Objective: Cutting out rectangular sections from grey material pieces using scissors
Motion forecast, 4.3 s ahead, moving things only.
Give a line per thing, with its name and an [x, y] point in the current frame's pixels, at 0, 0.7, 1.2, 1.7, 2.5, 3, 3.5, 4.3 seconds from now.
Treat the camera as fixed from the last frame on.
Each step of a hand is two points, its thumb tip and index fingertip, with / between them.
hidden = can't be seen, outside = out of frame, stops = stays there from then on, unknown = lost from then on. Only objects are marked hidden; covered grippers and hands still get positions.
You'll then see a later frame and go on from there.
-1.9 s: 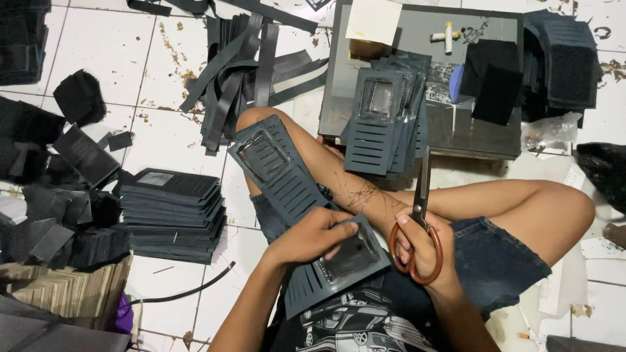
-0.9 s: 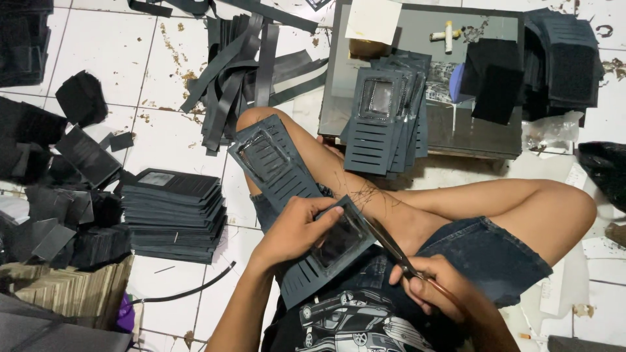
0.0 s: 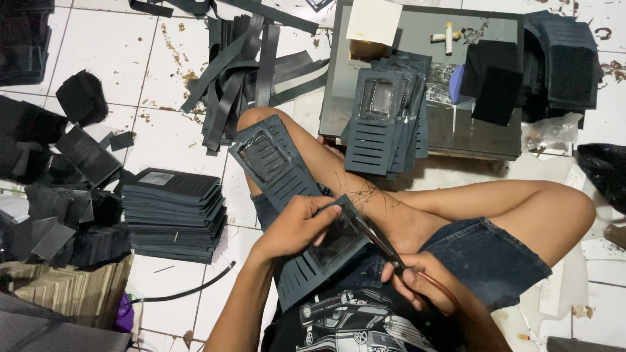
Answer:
scissors with orange-brown handles: [399, 264] [396, 260] [397, 263] [406, 244] [404, 215] [396, 258] [389, 247] [397, 237]
grey slotted panel with window: [321, 252] [324, 256] [324, 257] [327, 252] [368, 229] [335, 212] [340, 225] [333, 238]
left hand: [337, 210]/[330, 231] [340, 215]/[336, 235] [341, 214]/[334, 235] [340, 211]/[333, 233] [383, 239]/[378, 197] [331, 193]/[348, 187] [336, 201]/[351, 199] [334, 215]/[346, 224]
right hand: [404, 271]/[386, 284] [394, 274]/[385, 277] [388, 278]/[387, 279] [396, 249]/[397, 266] [391, 221]/[383, 228] [380, 270]/[380, 259] [369, 248]/[385, 241] [398, 237]/[403, 221]

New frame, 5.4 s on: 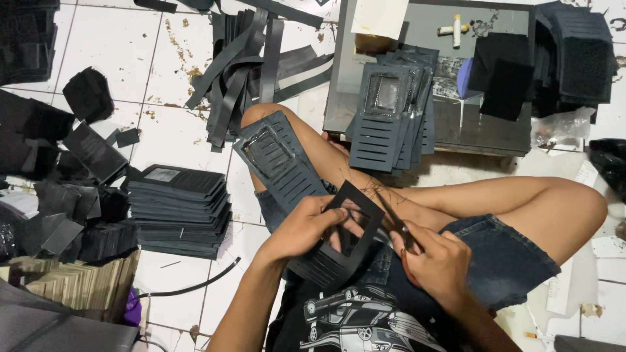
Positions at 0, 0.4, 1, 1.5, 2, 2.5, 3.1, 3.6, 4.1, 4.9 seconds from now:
scissors with orange-brown handles: [405, 235] [408, 245] [400, 242] [397, 242] [414, 232] [423, 216] [425, 230] [448, 221] [446, 215] [442, 208]
grey slotted panel with window: [337, 239] [339, 237] [336, 240] [334, 240] [347, 234] [374, 229] [408, 213] [409, 211] [396, 114] [396, 114]
grey slotted panel with window: [283, 166] [283, 166] [283, 166] [283, 166] [283, 166] [283, 166] [283, 166] [283, 166] [283, 167] [267, 187]
left hand: [341, 215]/[355, 221] [338, 213]/[355, 218] [339, 217]/[358, 220] [337, 215]/[355, 218] [349, 210]/[370, 212] [362, 213]/[361, 222] [414, 234]/[418, 221] [398, 207]/[396, 198] [319, 138]/[303, 124] [262, 176]/[205, 154]
right hand: [400, 232]/[404, 222] [401, 243]/[406, 231] [397, 241]/[402, 227] [397, 241]/[399, 227] [400, 236]/[390, 225] [406, 218]/[402, 217] [410, 238]/[401, 209] [444, 221]/[429, 225] [442, 215]/[424, 206] [433, 211]/[420, 203]

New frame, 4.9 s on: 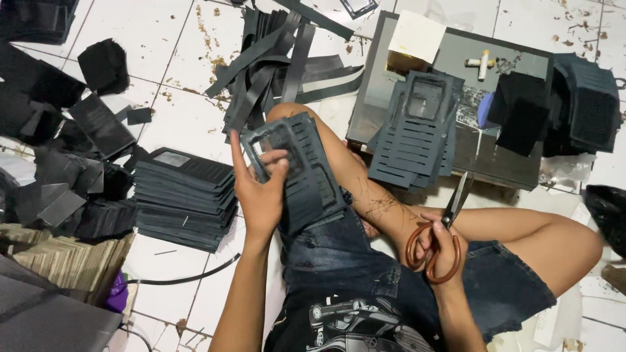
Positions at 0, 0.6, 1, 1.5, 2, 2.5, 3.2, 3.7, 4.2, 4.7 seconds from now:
scissors with orange-brown handles: [447, 221] [422, 237] [414, 269] [413, 257] [414, 258] [421, 258] [417, 259] [417, 256] [415, 256] [441, 244]
grey slotted panel with window: [287, 176] [372, 243] [378, 220] [385, 230] [385, 230] [381, 229] [385, 233] [385, 235] [384, 236] [371, 236]
left hand: [284, 165]/[230, 133] [383, 221]/[396, 225] [375, 198]/[390, 188] [383, 209]/[397, 198] [383, 211]/[398, 199] [377, 207]/[392, 198] [384, 211]/[401, 203] [385, 212]/[402, 206] [383, 212]/[399, 205] [365, 204]/[380, 196]
right hand: [439, 222]/[426, 214] [405, 242]/[401, 245] [411, 284]/[389, 277] [412, 262]/[388, 260] [410, 262]/[390, 262] [418, 267]/[395, 262] [413, 267]/[393, 266] [410, 264]/[394, 266] [405, 264]/[395, 265] [435, 242]/[414, 245]

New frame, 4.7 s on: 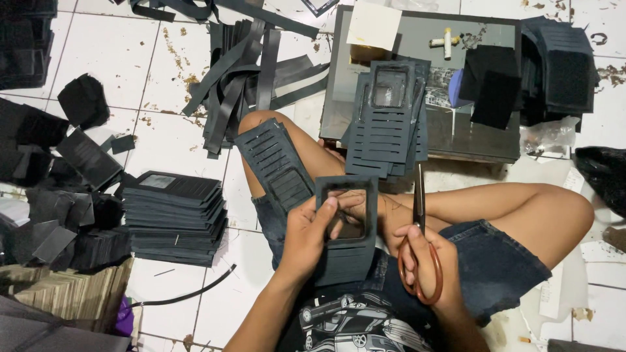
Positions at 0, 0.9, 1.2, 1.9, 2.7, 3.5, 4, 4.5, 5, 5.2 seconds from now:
scissors with orange-brown handles: [420, 231] [411, 208] [418, 205] [399, 227] [404, 235] [396, 236] [406, 238] [403, 243] stops
grey slotted panel with window: [345, 233] [362, 230] [369, 226] [350, 224] [339, 221] [340, 237] [335, 244] stops
left hand: [333, 203]/[349, 191] [360, 224]/[372, 195] [368, 232]/[379, 195] [340, 194]/[350, 194] [332, 199]/[352, 181] [341, 214]/[360, 207] [339, 223]/[357, 224] stops
right hand: [413, 229]/[394, 235] [387, 217]/[387, 200] [399, 209]/[392, 203] [382, 234]/[376, 230] [383, 240]/[385, 219] [389, 237]/[396, 223] [402, 241]/[406, 228] [401, 243]/[403, 231] stops

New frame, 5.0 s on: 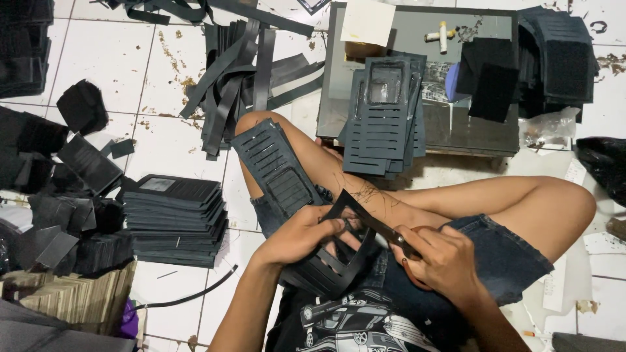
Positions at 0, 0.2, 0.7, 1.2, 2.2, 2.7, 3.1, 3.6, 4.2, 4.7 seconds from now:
scissors with orange-brown handles: [401, 242] [399, 241] [399, 242] [409, 233] [398, 237] [402, 234] [403, 237] [422, 224] [424, 223] [443, 203]
grey slotted panel with window: [335, 246] [335, 247] [335, 248] [340, 240] [344, 237] [347, 238] [347, 239] [349, 233] [388, 229] [379, 196]
left hand: [339, 225]/[356, 229] [340, 227]/[358, 227] [340, 227]/[357, 229] [340, 220]/[357, 221] [346, 214]/[363, 207] [349, 215]/[366, 209] [349, 216]/[365, 212] [349, 211]/[364, 206] [382, 240]/[382, 199] [358, 191]/[362, 182]
right hand: [400, 241]/[403, 230] [398, 241]/[401, 230] [397, 244]/[397, 233] [401, 237]/[407, 225] [395, 232]/[398, 224] [400, 233]/[402, 219] [400, 233]/[403, 222] [405, 229]/[403, 219] [403, 228]/[387, 221] [439, 204]/[420, 197]

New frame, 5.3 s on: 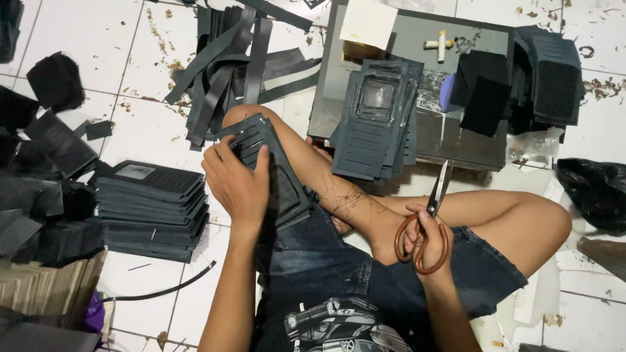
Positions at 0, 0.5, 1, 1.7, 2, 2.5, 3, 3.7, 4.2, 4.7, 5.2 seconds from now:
scissors with orange-brown handles: [431, 210] [436, 208] [430, 216] [401, 236] [403, 229] [389, 266] [392, 259] [387, 256] stops
grey slotted panel with window: [264, 168] [233, 172] [244, 168] [359, 239] [348, 250] [347, 222] [347, 229] [343, 231] [335, 224] [344, 225] [344, 228]
left hand: [267, 149]/[233, 137] [230, 157]/[194, 139] [218, 161]/[181, 142] [309, 197]/[290, 157] [355, 227]/[352, 232] [333, 200]/[345, 200] [337, 202]/[351, 202] [337, 203]/[348, 203] [327, 195]/[340, 199] [333, 200]/[343, 192] [333, 203]/[347, 202]
right hand: [424, 213]/[410, 204] [430, 207]/[417, 201] [421, 219]/[409, 213] [390, 247]/[381, 254] [392, 238]/[378, 241] [392, 279]/[369, 278] [402, 268]/[370, 272] [374, 265]/[367, 262] [378, 267]/[368, 261] [382, 265]/[363, 267] [375, 262]/[365, 261]

